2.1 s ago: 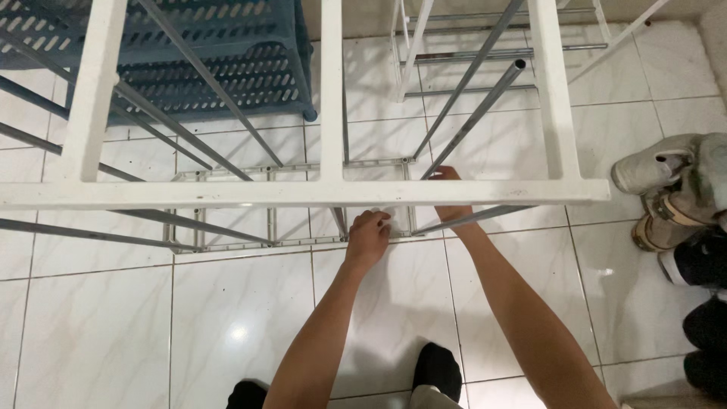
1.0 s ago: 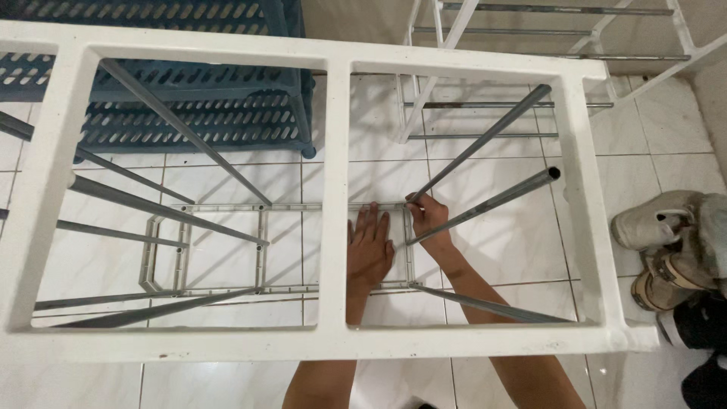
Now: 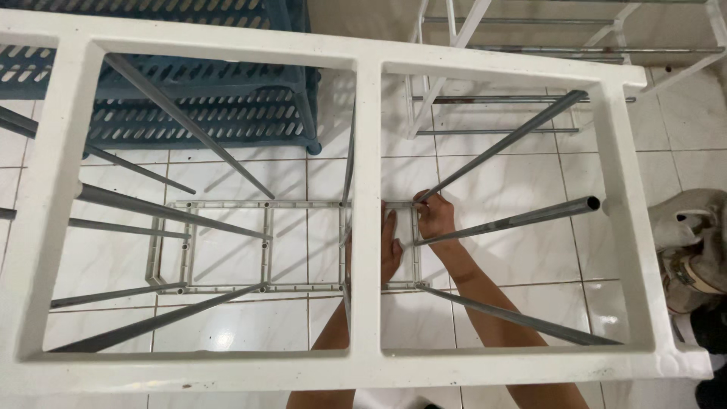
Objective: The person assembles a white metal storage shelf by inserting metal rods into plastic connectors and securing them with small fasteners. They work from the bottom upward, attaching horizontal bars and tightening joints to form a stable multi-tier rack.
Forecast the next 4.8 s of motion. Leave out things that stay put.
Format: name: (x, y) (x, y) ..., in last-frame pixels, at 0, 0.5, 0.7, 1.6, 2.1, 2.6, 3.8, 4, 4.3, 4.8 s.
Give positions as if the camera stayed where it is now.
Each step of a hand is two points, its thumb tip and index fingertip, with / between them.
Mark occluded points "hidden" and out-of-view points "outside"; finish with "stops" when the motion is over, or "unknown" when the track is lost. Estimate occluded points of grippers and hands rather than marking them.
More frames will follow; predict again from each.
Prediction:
white rack side frame with grey rods attached: (239, 204) (230, 173) (218, 152) (201, 169) (206, 164) (204, 162) (202, 176) (200, 171) (196, 173) (199, 185)
white plastic ladder-shaped side frame: (284, 247) (280, 246) (279, 247) (274, 405) stops
grey metal rod with open end: (507, 224) (507, 224) (507, 224) (518, 269) (515, 260) (512, 256) (506, 256) (506, 253) (507, 256) (531, 260)
left hand: (391, 243)/(390, 211) (393, 244)/(389, 212) (395, 238)/(392, 208) (571, 224)/(579, 193) (563, 218)/(574, 189) (558, 214)/(566, 184) (555, 209)/(567, 184) (556, 208)/(567, 183) (559, 212)/(572, 185) (579, 227)/(586, 193)
right hand: (419, 203)/(417, 199) (423, 208)/(425, 190) (467, 201)/(470, 182) (596, 203)/(587, 183) (582, 205)/(583, 180) (577, 202)/(584, 183) (561, 222)/(596, 203) (568, 216)/(594, 198) (574, 206)/(594, 188) (632, 239)/(628, 185)

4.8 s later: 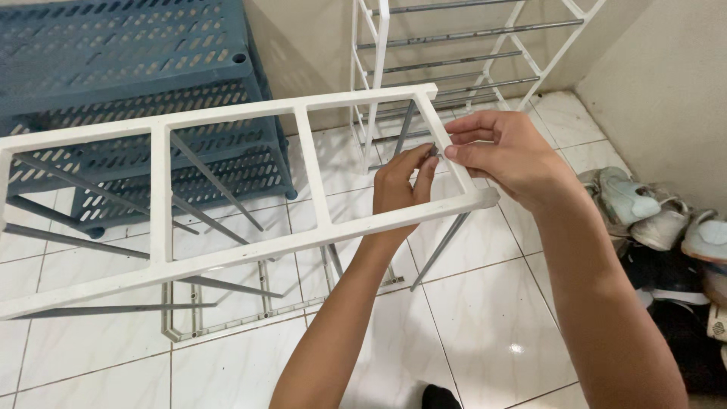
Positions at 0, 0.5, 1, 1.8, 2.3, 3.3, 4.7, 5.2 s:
white rack side frame with grey rods attached: (216, 187) (208, 190) (209, 182) (203, 188) (201, 190) (194, 175) (209, 218) (211, 218)
grey metal rod with open end: (415, 182) (413, 177) (417, 177) (415, 176) (413, 177) (405, 182) (394, 166) (394, 166)
left hand: (436, 159)/(433, 141) (438, 148)/(434, 129) (438, 149)/(435, 134) (439, 150)/(436, 135) (440, 153)/(438, 137) (410, 186)/(407, 173) (359, 278)/(364, 268) (359, 278)/(365, 267)
right hand: (450, 150)/(448, 130) (446, 146)/(445, 130) (447, 146)/(446, 130) (446, 151)/(445, 131) (445, 152)/(443, 132) (449, 174)/(436, 169) (387, 266)/(387, 264) (389, 265)/(388, 267)

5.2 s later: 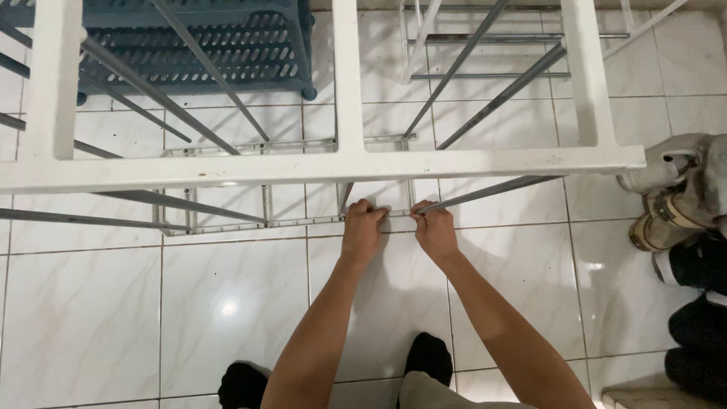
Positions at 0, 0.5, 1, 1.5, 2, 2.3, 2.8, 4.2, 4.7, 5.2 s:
white rack side frame with grey rods attached: (216, 114) (227, 97) (267, 83) (303, 77) (312, 70) (316, 79) (314, 77) (309, 90) (310, 93) (312, 99)
left hand: (378, 220)/(388, 209) (382, 218)/(388, 209) (337, 233)/(336, 225) (329, 219)/(335, 211) (333, 213)/(337, 207) (333, 212)/(337, 206) (333, 212)/(338, 207) (335, 214)/(339, 210) (340, 200)/(338, 191) (339, 198)/(341, 181)
right hand: (416, 214)/(414, 216) (414, 213)/(419, 205) (384, 249)/(384, 238) (351, 216)/(351, 201) (356, 206)/(350, 201) (358, 208)/(352, 201) (355, 209)/(349, 202) (351, 214)/(351, 212) (354, 183)/(351, 175) (352, 176)/(348, 173)

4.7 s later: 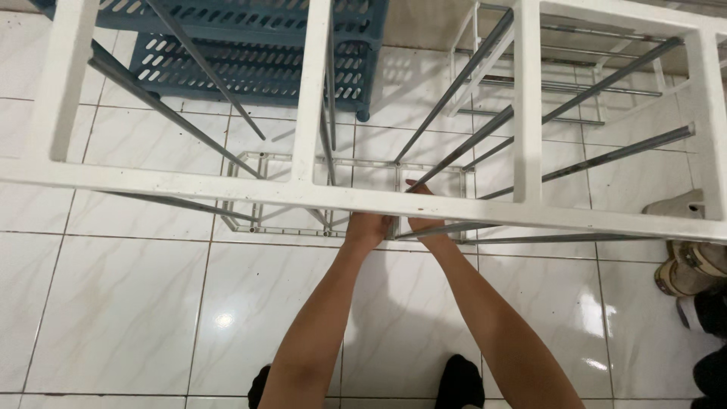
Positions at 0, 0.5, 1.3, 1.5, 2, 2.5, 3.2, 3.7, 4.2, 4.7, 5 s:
white rack side frame with grey rods attached: (375, 114) (377, 120) (374, 125) (369, 127) (380, 145) (388, 152) (380, 134) (365, 111) (365, 111) (387, 98) (455, 73)
white plastic ladder-shaped side frame: (345, 198) (345, 192) (348, 205) (345, 207) (348, 206) (348, 206) (348, 206) (350, 206) (350, 207) (352, 201) (379, 186)
left hand: (389, 216)/(388, 207) (390, 214)/(393, 198) (390, 226)/(392, 211) (388, 221)/(385, 202) (392, 217)/(389, 176) (393, 217)/(389, 173) (393, 217)/(388, 174) (393, 218)/(387, 175) (389, 211)/(389, 188) (361, 250)/(362, 242) (350, 242)/(346, 230)
right hand: (406, 201)/(405, 193) (402, 194)/(398, 191) (403, 208)/(399, 203) (410, 207)/(402, 198) (403, 173)/(402, 165) (404, 174)/(404, 170) (404, 171)/(404, 168) (411, 200)/(410, 178) (391, 251)/(408, 215) (396, 241)/(414, 206) (421, 231)/(438, 201)

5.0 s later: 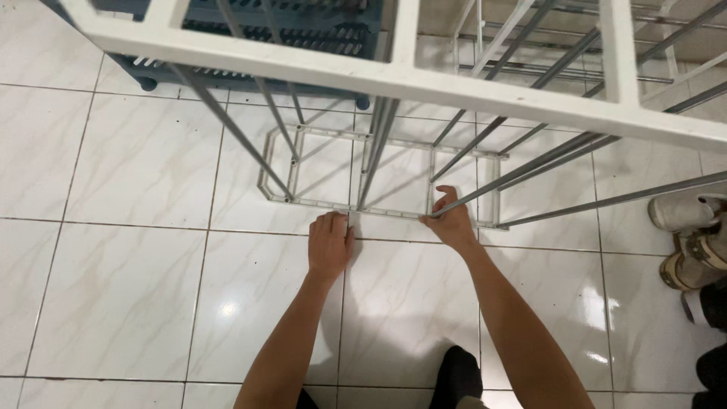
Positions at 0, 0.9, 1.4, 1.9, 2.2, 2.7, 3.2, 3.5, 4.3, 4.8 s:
white rack side frame with grey rods attached: (454, 57) (493, 63) (491, 69) (497, 74) (498, 74) (513, 78) (514, 75) (515, 76) (511, 77) (517, 91)
white plastic ladder-shaped side frame: (381, 175) (409, 177) (406, 176) (407, 177) (403, 176) stops
left hand: (352, 230)/(348, 218) (374, 215)/(378, 209) (372, 216)/(376, 209) (375, 209)/(371, 203) (386, 209)/(377, 178) stops
right hand: (423, 220)/(439, 190) (425, 216)/(443, 212) (388, 215)/(388, 210) (399, 203)/(403, 190) (387, 184)/(396, 177) (386, 182)/(397, 178) (386, 179)/(395, 175) (386, 180)/(395, 176) (388, 176)/(389, 171) (396, 183)/(394, 173)

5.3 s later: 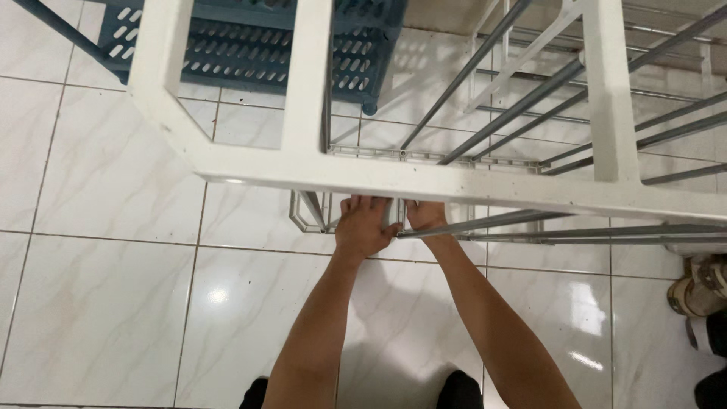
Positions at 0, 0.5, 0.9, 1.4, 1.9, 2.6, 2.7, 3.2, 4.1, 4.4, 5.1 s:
white rack side frame with grey rods attached: (557, 108) (547, 90) (540, 90) (534, 93) (531, 81) (545, 120) (547, 124) (544, 134) (525, 140) (520, 144) (535, 150)
left hand: (399, 229)/(386, 199) (396, 231)/(396, 210) (391, 241)/(391, 232) (391, 240)/(391, 231) (394, 229)/(391, 224) (392, 188)/(384, 155) stops
right hand: (409, 199)/(407, 189) (408, 243)/(408, 232) (410, 237)/(409, 231) (409, 236)/(407, 232) (433, 213)/(426, 204) (409, 157)/(410, 144) (407, 156)/(408, 144) (405, 157)/(406, 151) stops

